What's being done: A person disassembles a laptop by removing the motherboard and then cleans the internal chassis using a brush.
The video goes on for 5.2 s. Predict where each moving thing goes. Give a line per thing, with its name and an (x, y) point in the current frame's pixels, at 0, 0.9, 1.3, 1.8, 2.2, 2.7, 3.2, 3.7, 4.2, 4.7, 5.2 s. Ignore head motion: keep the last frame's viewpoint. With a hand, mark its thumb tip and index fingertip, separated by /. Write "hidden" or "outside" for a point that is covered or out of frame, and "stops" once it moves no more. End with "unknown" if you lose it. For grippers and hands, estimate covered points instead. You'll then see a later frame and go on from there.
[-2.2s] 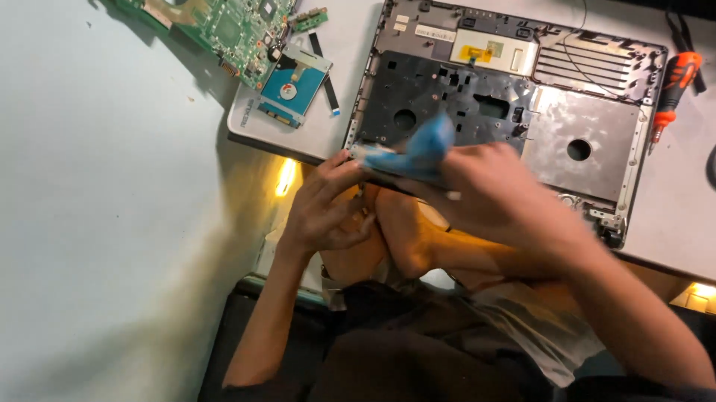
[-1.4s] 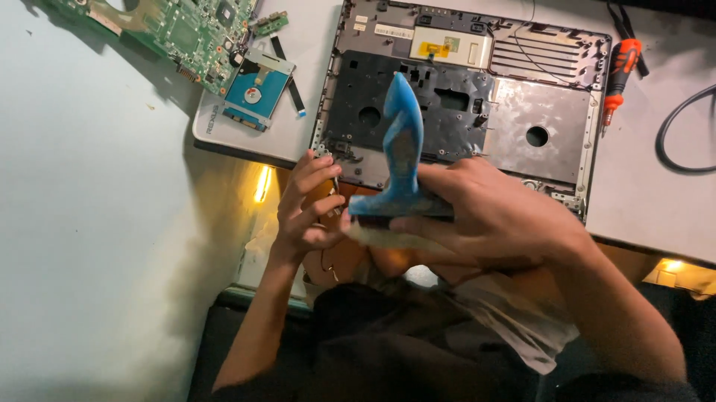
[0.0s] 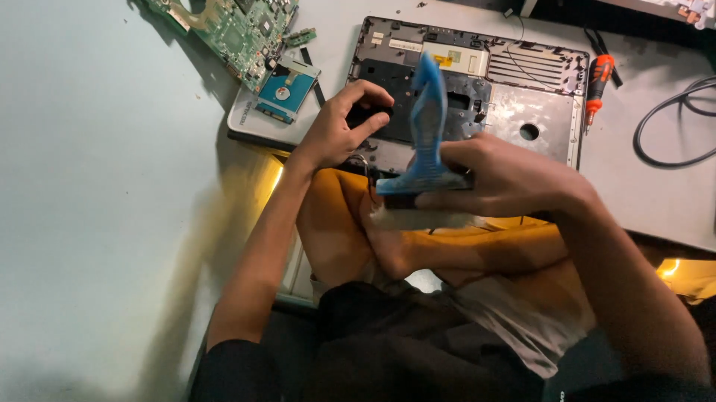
blue-handled paintbrush: (425, 168) (476, 141) (409, 152) (510, 189) (549, 184) (596, 164) (521, 184) (539, 198) (495, 194) (429, 88) (388, 43)
left hand: (389, 115)/(391, 103) (393, 135)/(402, 127) (382, 132)/(390, 129) (388, 136)/(393, 132) (451, 186)/(480, 161) (448, 186)/(446, 175) (473, 202)/(503, 168) (487, 197)/(480, 183) (390, 75)/(391, 76) (353, 53)/(372, 47) (306, 47)/(331, 26)
right hand: (418, 208)/(437, 199) (467, 168)/(457, 140) (434, 152)/(414, 132) (500, 215)/(495, 207) (534, 220)/(544, 206) (571, 193)/(604, 192) (542, 199)/(546, 186) (530, 227)/(533, 192) (485, 218)/(471, 188) (410, 125)/(410, 107) (379, 67)/(374, 53)

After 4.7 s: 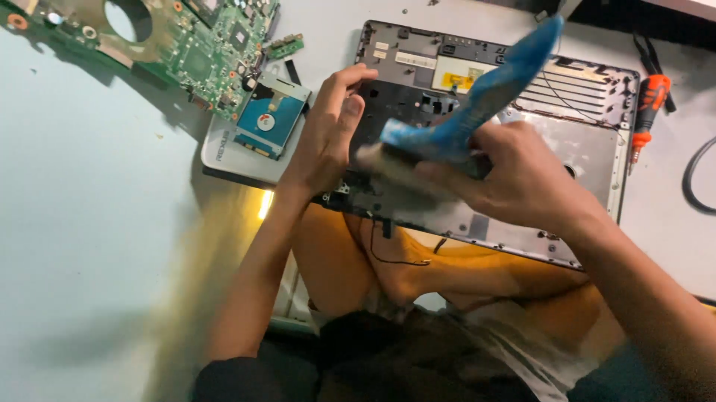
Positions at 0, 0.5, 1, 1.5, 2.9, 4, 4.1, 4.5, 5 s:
blue-handled paintbrush: (447, 128) (399, 75) (377, 82) (356, 91) (359, 68) (357, 85) (350, 121) (364, 146) (369, 113)
left hand: (355, 99)/(377, 75) (292, 96)/(324, 51) (279, 95)/(299, 46) (260, 92)/(298, 55) (260, 99)/(291, 60) (259, 98)/(293, 59) (259, 97)/(296, 61) (261, 93)/(299, 57) (259, 95)/(302, 59)
right hand: (424, 175)/(423, 148) (387, 111)/(379, 82) (375, 120)/(399, 102) (366, 111)/(344, 98) (357, 54)/(332, 69) (355, 81)/(339, 79) (353, 144)/(319, 151) (374, 175)/(331, 171) (379, 154)/(399, 139)

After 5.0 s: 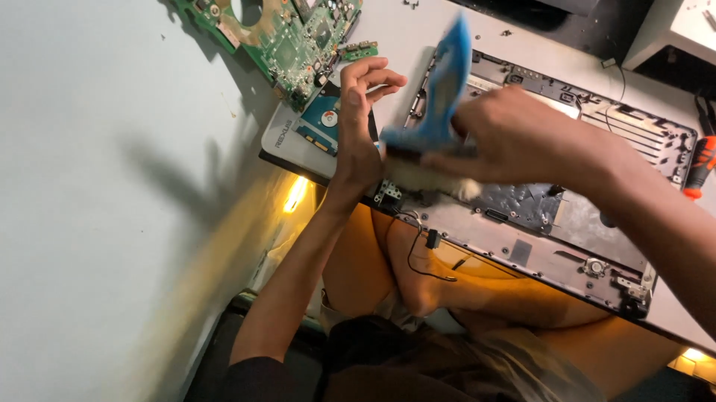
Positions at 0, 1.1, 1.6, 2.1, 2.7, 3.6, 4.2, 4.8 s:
blue-handled paintbrush: (436, 125) (437, 85) (461, 24) (474, 14) (490, 1) (473, 40) (502, 3) outside
left hand: (351, 92)/(386, 65) (359, 91)/(387, 66) (383, 91)/(400, 74) (389, 88)/(404, 74) (406, 86)/(410, 77) outside outside outside
right hand: (439, 165)/(459, 155) (447, 101)/(432, 84) (465, 47)/(475, 29) unknown

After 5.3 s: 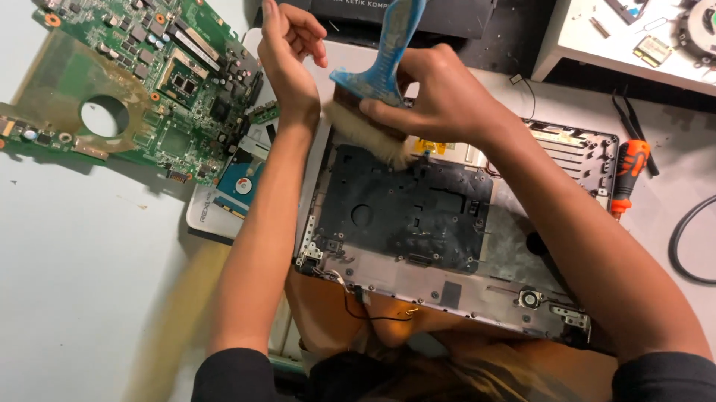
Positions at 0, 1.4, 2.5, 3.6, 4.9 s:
blue-handled paintbrush: (378, 87) (384, 71) (373, 83) (371, 83) (414, 51)
left hand: (269, 11)/(321, 35) (270, 13)/(325, 37) (275, 13)/(329, 40) (286, 21)/(329, 40) (332, 33)/(349, 58)
right hand: (368, 98)/(392, 89) (374, 88)/(369, 57) (362, 96)/(360, 66) (361, 92)/(358, 65) (404, 68)/(400, 35)

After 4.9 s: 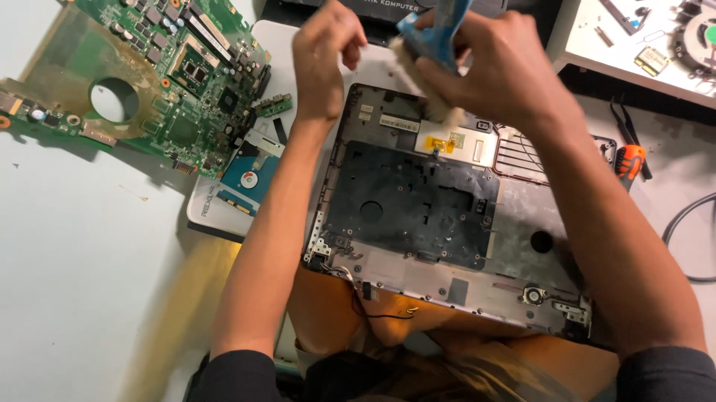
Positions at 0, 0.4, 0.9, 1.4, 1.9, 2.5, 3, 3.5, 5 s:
blue-handled paintbrush: (434, 47) (594, 127) (538, 211) (529, 208) (528, 219) stops
left hand: (350, 25)/(364, 52) (436, 164)/(448, 139) (432, 147)/(434, 142) (442, 128)/(439, 125) (444, 127)/(443, 126) (435, 105)/(444, 108) (420, 81)/(442, 94) (419, 80)/(440, 96) (415, 77)/(434, 95)
right hand: (419, 64)/(416, 31) (579, 146)/(564, 111) (509, 207)/(542, 212) (510, 197)/(525, 177) (449, 145)/(443, 141) (440, 128)/(455, 142) (436, 133)/(461, 152) (437, 136)/(455, 151) (445, 125)/(451, 145)

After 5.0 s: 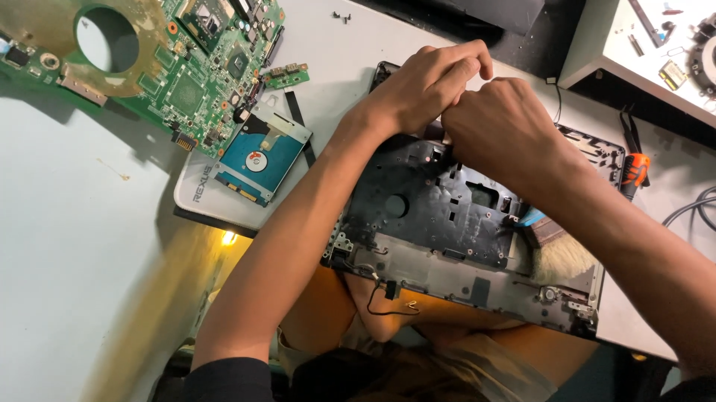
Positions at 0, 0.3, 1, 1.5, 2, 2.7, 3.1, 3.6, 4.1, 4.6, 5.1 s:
left hand: (477, 63)/(484, 86) (476, 61)/(485, 86) (485, 64)/(490, 87) (462, 137)/(468, 130) (463, 140)/(462, 136) (462, 132)/(463, 127) (456, 128)/(464, 125) (470, 132)/(464, 130) (460, 139)/(462, 141) (467, 135)/(465, 140) (483, 118)/(464, 114)
right hand: (478, 119)/(483, 141) (472, 129)/(475, 131) (481, 137)/(479, 141) (493, 138)/(486, 138) (493, 137)/(493, 139) (493, 135)/(505, 131) (493, 134)/(500, 130) (493, 135)/(499, 130) (491, 135)/(486, 132) (499, 133)/(487, 130) (541, 151)/(572, 147)

